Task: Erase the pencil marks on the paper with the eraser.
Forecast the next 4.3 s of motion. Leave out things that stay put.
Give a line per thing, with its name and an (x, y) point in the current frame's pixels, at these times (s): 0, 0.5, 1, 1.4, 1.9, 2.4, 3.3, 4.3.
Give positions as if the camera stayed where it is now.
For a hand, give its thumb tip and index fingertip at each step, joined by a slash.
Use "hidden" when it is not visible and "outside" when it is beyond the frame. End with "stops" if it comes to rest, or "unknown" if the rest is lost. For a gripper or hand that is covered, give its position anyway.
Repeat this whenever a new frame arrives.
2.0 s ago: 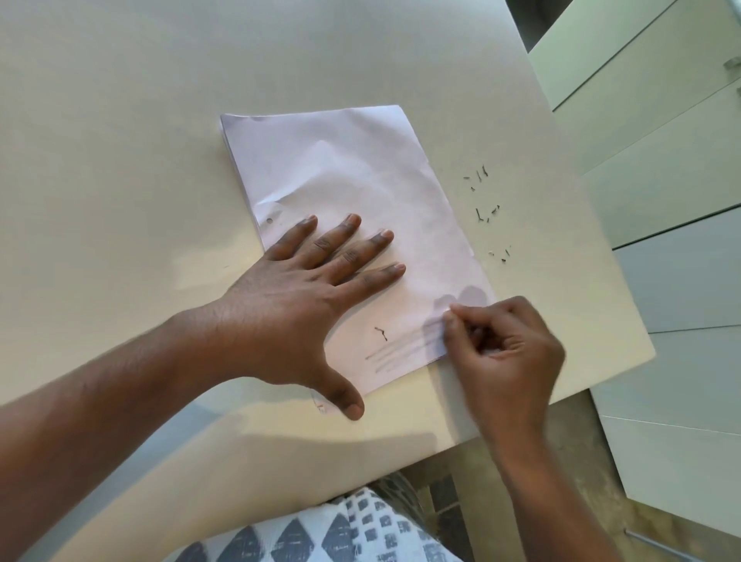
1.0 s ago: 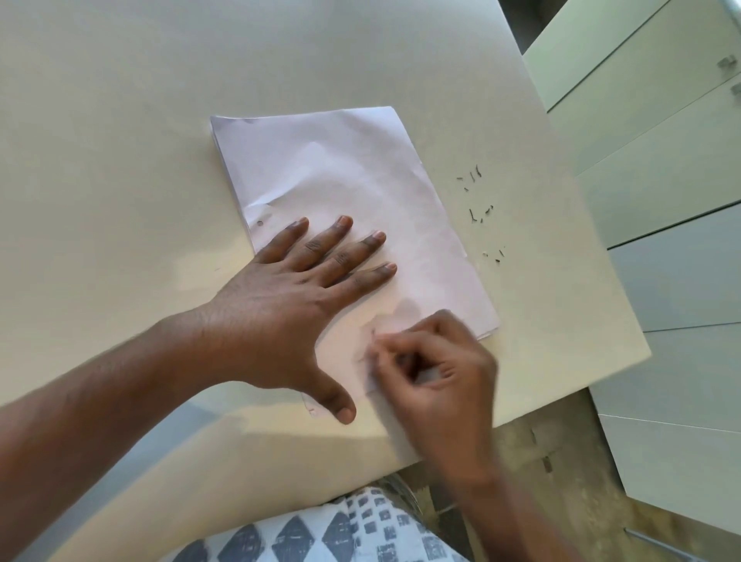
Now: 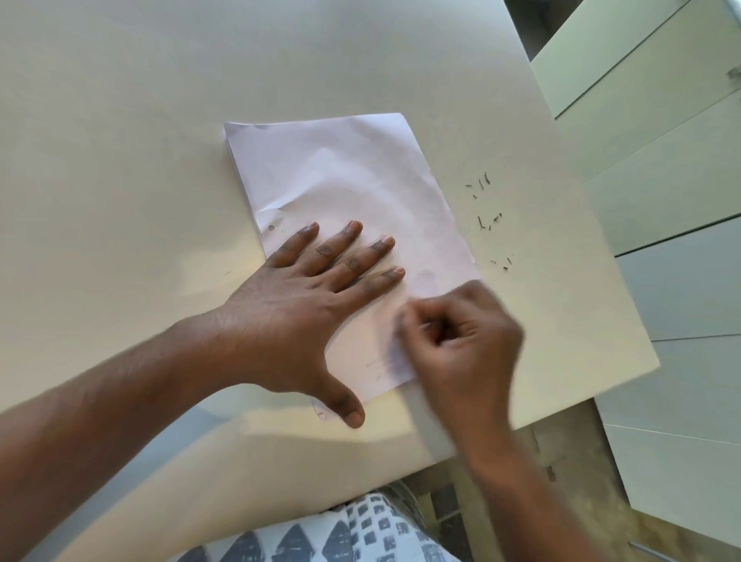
small white eraser: (441, 311) (457, 317) (474, 323) (460, 326) (406, 350) (398, 369) (491, 336) (435, 336)
left hand: (371, 422)/(401, 255) (371, 416)/(402, 255) (374, 424)/(402, 255) (372, 424)/(403, 253) (372, 419)/(402, 255) (373, 420)/(402, 254) (373, 423)/(401, 256) (390, 383)/(400, 250)
right hand: (403, 312)/(406, 318) (366, 361)/(371, 364) (475, 325)/(481, 326) (462, 335)/(468, 332) (401, 356)/(408, 352) (382, 376)/(429, 366) (476, 337)/(528, 333) (454, 328)/(429, 323)

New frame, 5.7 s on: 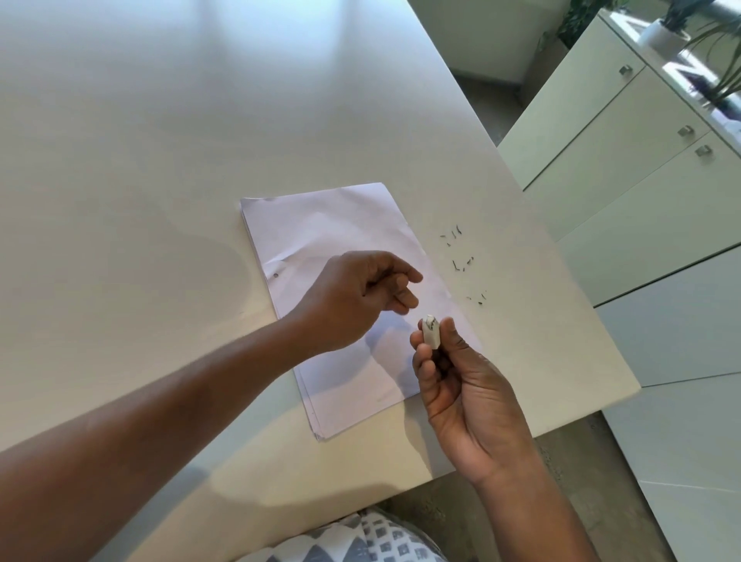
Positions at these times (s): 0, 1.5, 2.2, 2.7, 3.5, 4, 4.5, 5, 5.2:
small white eraser: (431, 331) (436, 276) (398, 228) (406, 212) (425, 364) (420, 384) (365, 396) (442, 364) (372, 397)
left hand: (391, 284)/(410, 283) (358, 407)/(341, 275) (360, 407)/(340, 276) (361, 406)/(341, 276) (359, 405)/(368, 297) (363, 402)/(396, 330) (367, 416)/(393, 326) (365, 437)/(392, 324) (366, 438)/(389, 318)
right hand: (441, 323)/(417, 327) (448, 267)/(419, 268) (403, 227)/(382, 228) (416, 218)/(396, 225) (440, 340)/(414, 332) (417, 393)/(432, 378) (363, 409)/(365, 380) (436, 367)/(446, 355) (372, 406)/(377, 393)

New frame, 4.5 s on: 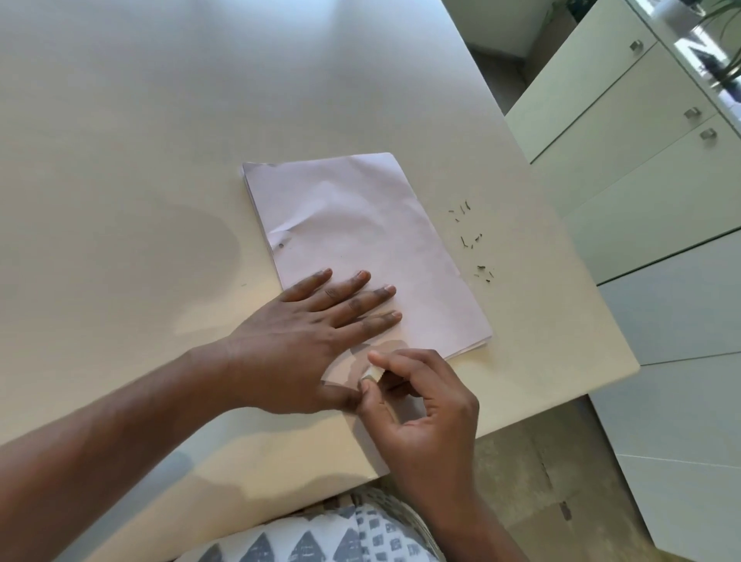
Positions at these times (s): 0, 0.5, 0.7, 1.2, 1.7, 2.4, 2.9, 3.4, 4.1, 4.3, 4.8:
small white eraser: (374, 372) (451, 341) (381, 373) (452, 342) (399, 365) (426, 355) (389, 369) (431, 352) (389, 374) (442, 347) (469, 335)
left hand: (375, 392)/(403, 302) (374, 412)/(403, 300) (375, 413)/(399, 294) (373, 418)/(396, 292) stops
right hand: (371, 385)/(375, 356) (445, 344)/(456, 333) (380, 382)/(386, 369) (449, 347)/(462, 340) (395, 371)/(403, 362) (418, 361)/(431, 352) (384, 378)/(394, 369) (426, 358)/(437, 350) (387, 378)/(396, 370) (441, 350)/(453, 344) (462, 337)/(476, 327)

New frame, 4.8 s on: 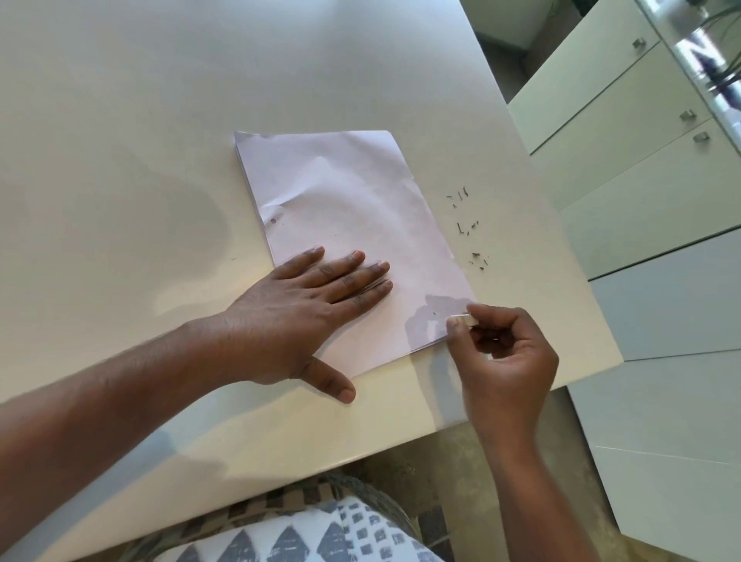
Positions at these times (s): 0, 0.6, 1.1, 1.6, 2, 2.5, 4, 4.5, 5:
small white eraser: (462, 320) (445, 326) (368, 341) (457, 295) (400, 317) (439, 303) (433, 300) (373, 316) (358, 319)
left hand: (360, 398)/(390, 273) (361, 364)/(393, 257) (350, 371)/(385, 227) (339, 385)/(383, 231) stops
right hand: (454, 321)/(469, 312) (446, 328)/(455, 314) (359, 348)/(371, 330) (454, 300)/(461, 299) (393, 324)/(404, 324) (436, 306)/(443, 308) (427, 306)/(434, 310) (374, 313)/(385, 320) (354, 325)/(369, 331)

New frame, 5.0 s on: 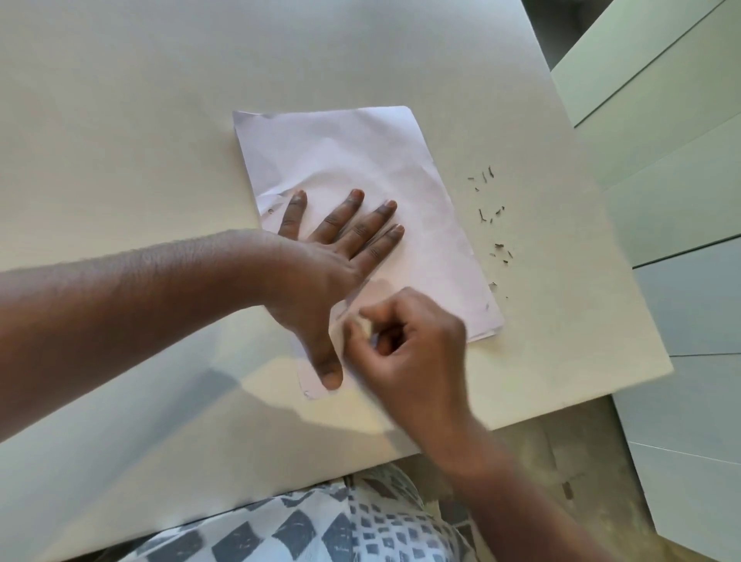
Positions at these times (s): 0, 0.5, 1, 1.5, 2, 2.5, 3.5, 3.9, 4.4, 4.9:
small white eraser: (358, 321) (417, 280) (469, 264) (477, 280) (450, 297) (372, 359) (515, 254) (542, 222) (566, 234) (569, 237)
left hand: (330, 394)/(389, 224) (334, 394)/(392, 223) (336, 395)/(393, 224) (335, 395)/(392, 225) (338, 395)/(392, 224) (340, 396)/(393, 224) (346, 395)/(403, 231) (352, 393)/(403, 230) (360, 389)/(396, 222) (363, 387)/(397, 223)
right hand: (354, 326)/(368, 335) (420, 283)/(428, 292) (476, 268)/(484, 273) (475, 284)/(483, 289) (442, 304)/(450, 310) (374, 350)/(390, 357) (513, 264)/(503, 249) (545, 221)/(533, 249) (542, 228)/(524, 250) (564, 229)/(543, 254)

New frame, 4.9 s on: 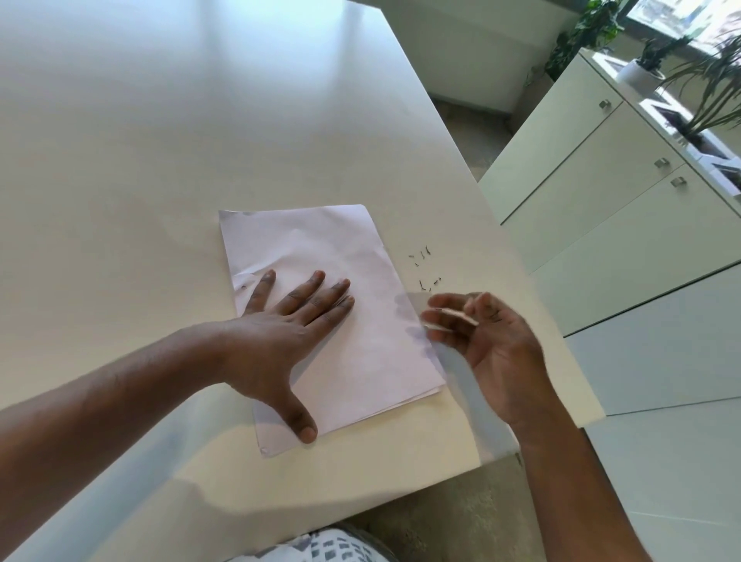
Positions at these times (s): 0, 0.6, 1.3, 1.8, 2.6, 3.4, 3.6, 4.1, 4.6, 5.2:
small white eraser: (477, 300) (479, 277) (368, 335) (313, 317) (286, 282) (348, 254) (334, 267) (288, 289) (284, 233) (332, 228)
left hand: (315, 443)/(347, 294) (333, 424)/(333, 279) (294, 375)/(263, 241) (292, 383)/(260, 240) (289, 383)/(259, 240) (290, 382)/(262, 237) (291, 380)/(262, 239) (258, 348)/(229, 222) stops
right hand: (475, 294)/(458, 314) (464, 269)/(447, 282) (362, 329)/(333, 341) (300, 320)/(306, 283) (288, 277)/(280, 281) (345, 251)/(339, 241) (338, 261)/(330, 254) (279, 286)/(267, 282) (276, 246)/(273, 236) (331, 255)/(324, 242)

